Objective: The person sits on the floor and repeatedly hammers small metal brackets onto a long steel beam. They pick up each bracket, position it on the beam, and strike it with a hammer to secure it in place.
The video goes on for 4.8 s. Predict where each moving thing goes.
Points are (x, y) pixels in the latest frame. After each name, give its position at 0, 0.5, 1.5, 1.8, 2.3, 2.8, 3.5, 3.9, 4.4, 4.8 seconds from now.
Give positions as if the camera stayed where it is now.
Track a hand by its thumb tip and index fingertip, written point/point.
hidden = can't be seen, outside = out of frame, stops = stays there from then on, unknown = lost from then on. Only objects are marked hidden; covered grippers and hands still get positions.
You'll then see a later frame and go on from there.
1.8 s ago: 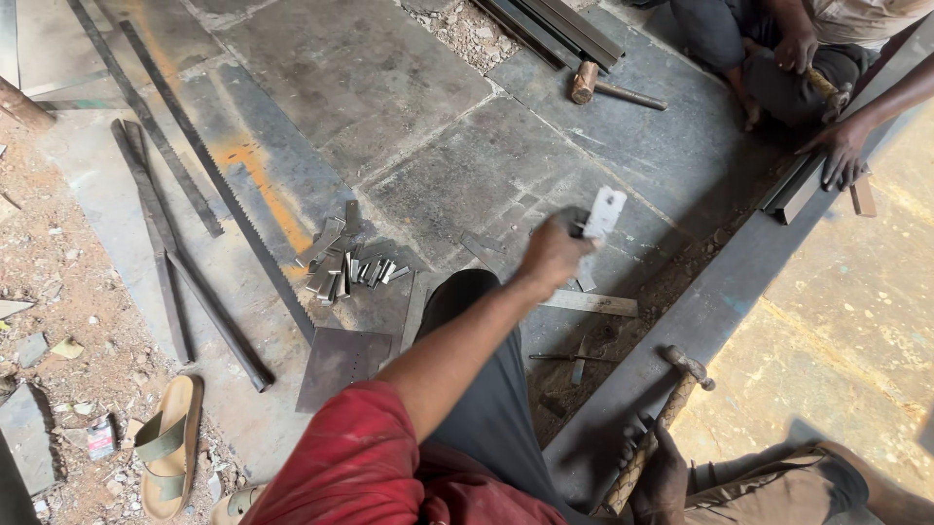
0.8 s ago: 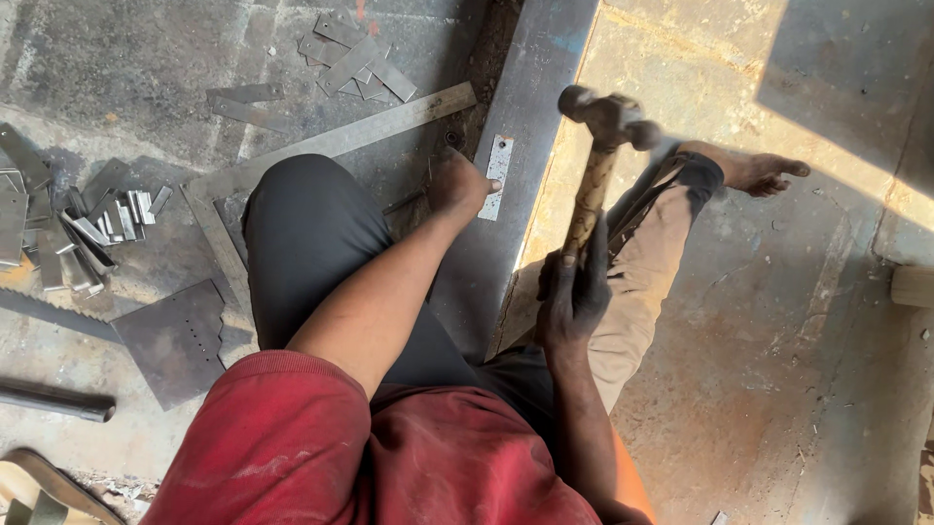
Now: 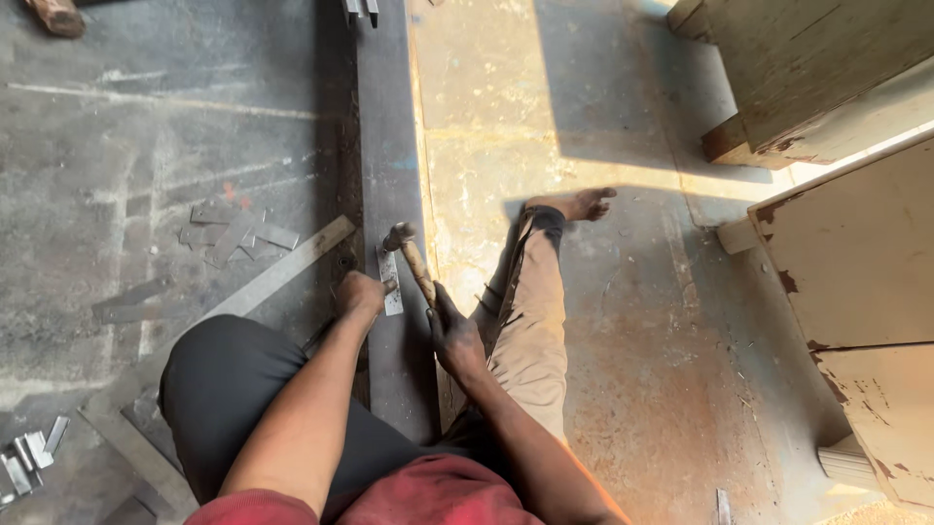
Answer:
ball-peen hammer with wooden handle: (419, 273) (439, 279) (475, 260) (427, 276) (414, 280) (410, 274) (426, 297) (421, 307) (422, 302) (430, 303)
flat metal bracket with hole: (390, 280) (392, 283) (398, 289) (403, 292) (394, 279) (391, 275) (380, 285) (301, 262) (105, 231) (161, 421)
left hand: (396, 284)/(369, 287) (372, 274)/(363, 271) (400, 295)/(373, 300) (405, 295)/(374, 301) (396, 286)/(374, 287) (395, 283)/(377, 286) (373, 291)/(370, 291) (308, 279)/(306, 274) (113, 243)/(144, 260) (166, 431)/(168, 429)
right hand: (435, 308)/(445, 275) (441, 314)/(456, 283) (468, 322)/(478, 287) (443, 316)/(452, 289) (427, 324)/(428, 299) (428, 328)/(429, 296) (425, 326)/(425, 326) (409, 339)/(430, 334) (409, 335)/(428, 326) (423, 342)/(436, 333)

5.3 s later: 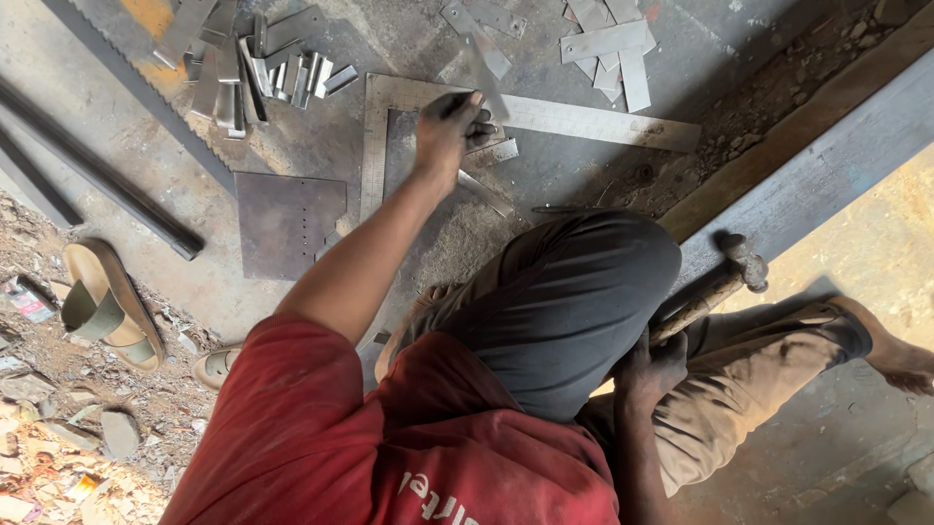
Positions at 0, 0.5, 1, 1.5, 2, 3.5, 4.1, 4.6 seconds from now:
ball-peen hammer with wooden handle: (700, 302) (681, 283) (656, 276) (651, 291) (712, 290) (701, 281) (686, 277) (704, 286)
flat metal bracket with hole: hidden hidden (440, 103) (757, 222) (644, 215) (637, 233) (654, 186) (651, 219)
left hand: (482, 114)/(483, 116) (468, 148)/(470, 139) (453, 113)/(449, 91) (704, 250)/(739, 247) (633, 243)/(625, 221) (635, 250)/(612, 226) (629, 221)/(646, 179) (652, 235)/(644, 175)
right hand: (641, 317)/(657, 323) (620, 284)/(637, 290) (621, 287)/(623, 288) (653, 301)/(637, 289) (673, 324)/(692, 308) (661, 323)/(698, 312) (653, 315)/(680, 305) (672, 324)/(696, 314)

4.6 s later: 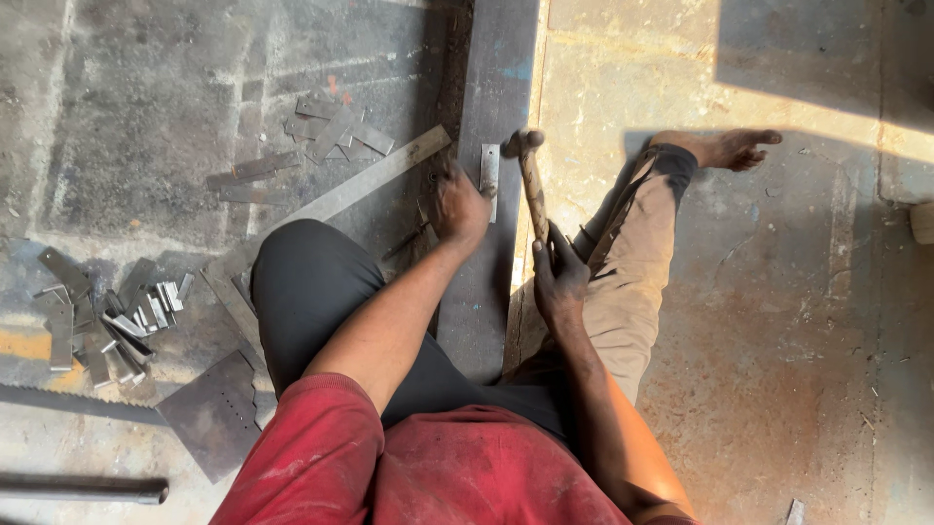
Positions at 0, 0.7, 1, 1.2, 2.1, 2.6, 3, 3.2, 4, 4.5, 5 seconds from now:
ball-peen hammer with wooden handle: (533, 193) (537, 162) (518, 189) (530, 230) (521, 256) (517, 255) (514, 240) (518, 235) (743, 242) (550, 166) (546, 173)
flat metal bracket with hole: (489, 181) (486, 180) (485, 188) (462, 174) (241, 278) hidden hidden hidden hidden hidden hidden
flat metal bracket with hole: hidden hidden hidden hidden (308, 291) (312, 279) (272, 198) (347, 127) (483, 197) stops
left hand: (499, 190)/(455, 160) (491, 195)/(457, 193) (490, 199)/(460, 198) (451, 172)/(442, 170) (238, 266)/(235, 263) (319, 296)/(304, 287) (291, 211)/(278, 215) (350, 144)/(344, 144) (488, 203)/(453, 196) (492, 207)/(467, 211) (494, 207)/(466, 209)
right hand: (538, 236)/(552, 214) (536, 228)/(554, 200) (526, 240)/(542, 217) (520, 251)/(522, 259) (508, 269)/(508, 289) (500, 268)/(499, 281) (497, 257)/(498, 271) (504, 251)/(503, 260) (641, 265)/(643, 225) (557, 233)/(572, 201) (545, 232)/(563, 202)

